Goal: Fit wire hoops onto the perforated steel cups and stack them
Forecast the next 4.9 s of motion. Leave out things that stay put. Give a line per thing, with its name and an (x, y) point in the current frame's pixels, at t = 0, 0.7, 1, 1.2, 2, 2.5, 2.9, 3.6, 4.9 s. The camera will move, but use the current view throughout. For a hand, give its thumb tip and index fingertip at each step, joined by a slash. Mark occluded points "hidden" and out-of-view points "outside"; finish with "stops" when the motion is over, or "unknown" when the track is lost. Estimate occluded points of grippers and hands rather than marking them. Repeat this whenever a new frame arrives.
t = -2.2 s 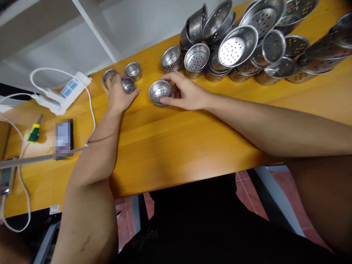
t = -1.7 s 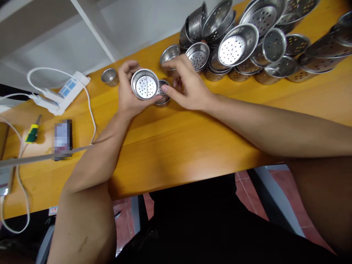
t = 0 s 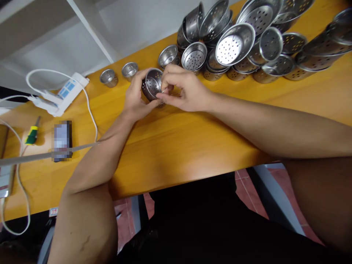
small perforated steel cup: (153, 84) (147, 80) (154, 85) (155, 84) (155, 83) (156, 83) (155, 83) (154, 82) (138, 70)
left hand: (164, 101)/(152, 72) (153, 91)/(144, 68) (159, 98)/(150, 74) (160, 99)/(150, 73) (160, 98)/(153, 71) (161, 98)/(155, 71) (159, 99)/(153, 71) (159, 103)/(156, 76) (140, 87)/(127, 70)
right hand: (154, 100)/(161, 96) (161, 88)/(171, 86) (165, 92)/(172, 88) (162, 93)/(163, 84) (160, 97)/(154, 75) (160, 98)/(150, 68) (158, 97)/(149, 67) (159, 107)/(151, 68) (160, 106)/(152, 68)

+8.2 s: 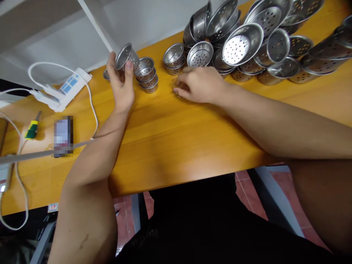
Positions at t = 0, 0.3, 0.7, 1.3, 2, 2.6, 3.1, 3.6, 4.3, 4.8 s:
small perforated steel cup: (127, 58) (133, 60) (138, 65) (144, 69) (146, 69) (146, 69) (144, 61) stops
small perforated steel cup: (107, 75) (107, 75) (107, 75) (107, 75) (107, 75) (107, 75) (107, 75) (110, 72) hidden (163, 92)
left hand: (122, 72)/(111, 51) (125, 79)/(120, 54) (140, 77)/(129, 54) (158, 75)/(139, 44) (150, 83)/(142, 51) (150, 86)/(138, 59) (123, 72)/(108, 56) unknown
right hand: (172, 94)/(177, 88) (163, 105)/(155, 72) (163, 107)/(152, 81) (162, 106)/(151, 71) (161, 101)/(149, 71) (162, 101)/(150, 71) (162, 107)/(151, 69) (163, 107)/(151, 69) (162, 107)/(154, 98) (163, 104)/(155, 100)

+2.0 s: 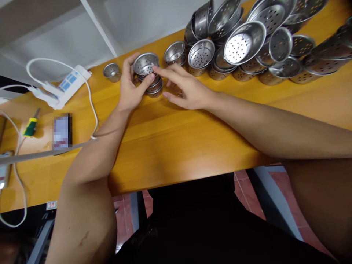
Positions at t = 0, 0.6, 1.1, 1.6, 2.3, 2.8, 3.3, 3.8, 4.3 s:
small perforated steel cup: (146, 67) (146, 67) (144, 59) stops
small perforated steel cup: (112, 72) (112, 72) (112, 72) (114, 69) hidden (163, 90) stops
left hand: (150, 81)/(142, 49) (150, 84)/(138, 57) (123, 69)/(107, 53) unknown
right hand: (161, 100)/(150, 69) (162, 99)/(150, 69) (162, 106)/(151, 67) (163, 105)/(151, 67) (162, 106)/(154, 96) (163, 103)/(155, 98) (162, 106)/(163, 102) (162, 101)/(175, 100) (164, 90)/(177, 95)

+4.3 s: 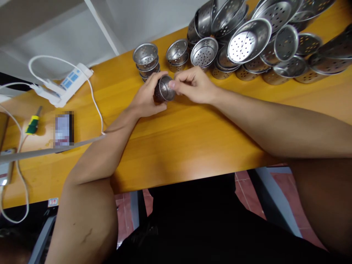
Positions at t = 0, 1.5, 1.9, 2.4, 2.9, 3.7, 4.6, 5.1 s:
small perforated steel cup: (149, 68) (149, 68) (149, 68) (149, 68) (149, 68) (151, 69) (119, 65) (115, 64)
small perforated steel cup: (146, 56) (146, 56) (146, 56) (146, 56) (146, 56) (147, 58) (114, 57) (110, 56)
small perforated steel cup: (164, 88) (164, 88) (164, 87) (132, 30) (146, 38) (141, 44) (101, 46) (102, 44)
short stack of perforated steel cups: (147, 76) (147, 76) (147, 76) (147, 76) (147, 76) (153, 80) (125, 76) (123, 74)
left hand: (166, 112)/(168, 74) (169, 105)/(164, 75) (170, 103)/(164, 73) (134, 70)/(113, 20) (169, 118)/(180, 64) (138, 58)/(127, 36) (93, 59)/(80, 41) (172, 105)/(170, 74)
right hand: (166, 89)/(179, 94) (169, 84)/(181, 87) (166, 93)/(172, 88) (164, 94)/(167, 85) (163, 100)/(159, 86) (163, 98)/(159, 87) (167, 91)/(159, 66) (165, 89)/(162, 69)

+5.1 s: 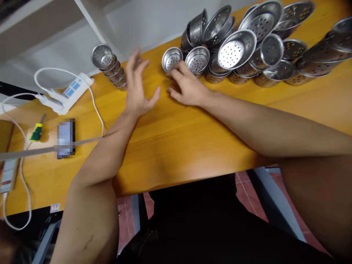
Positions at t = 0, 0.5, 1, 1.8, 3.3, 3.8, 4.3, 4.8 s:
small perforated steel cup: (172, 60) (169, 62) (167, 61) (166, 57) (157, 89) (156, 91) (158, 92) (160, 89)
left hand: (168, 111)/(166, 81) (159, 95)/(156, 77) (158, 95)/(152, 71) (158, 95)/(151, 71) (165, 105)/(160, 81) (166, 106)/(160, 83) (167, 106)/(162, 84) (167, 103)/(165, 80)
right hand: (163, 94)/(159, 77) (164, 95)/(160, 80) (163, 95)/(158, 81) (162, 96)/(153, 74) (162, 107)/(152, 100) (160, 106)/(156, 100) (159, 103)/(166, 103) (156, 99)/(171, 100)

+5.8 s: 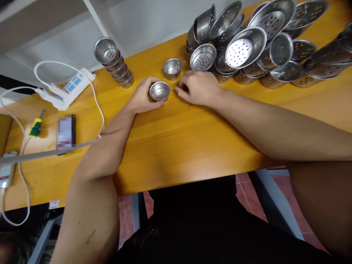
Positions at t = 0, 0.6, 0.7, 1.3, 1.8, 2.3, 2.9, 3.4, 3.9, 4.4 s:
small perforated steel cup: (173, 69) (174, 73) (174, 71) (164, 77) (165, 75) (154, 77) (158, 85) (159, 81) stops
wide perforated steel cup: (203, 58) (203, 58) (203, 58) (203, 58) (203, 58) (203, 58) (203, 58) (203, 58) (205, 56) (194, 61)
left hand: (164, 106)/(160, 83) (158, 98)/(158, 78) (157, 94)/(156, 74) (166, 96)/(159, 62) (166, 94)/(162, 61) (160, 91)/(152, 66) (161, 102)/(156, 78) (159, 97)/(158, 68) (162, 98)/(157, 67) (162, 99)/(158, 69)
right hand: (172, 92)/(180, 91) (172, 82)/(171, 84) (171, 81)/(170, 84) (164, 96)/(160, 91) (163, 91)/(162, 90) (174, 70)/(174, 81) (172, 94)/(174, 91) (165, 104)/(155, 89) (171, 89)/(177, 60) (186, 77)/(186, 72)

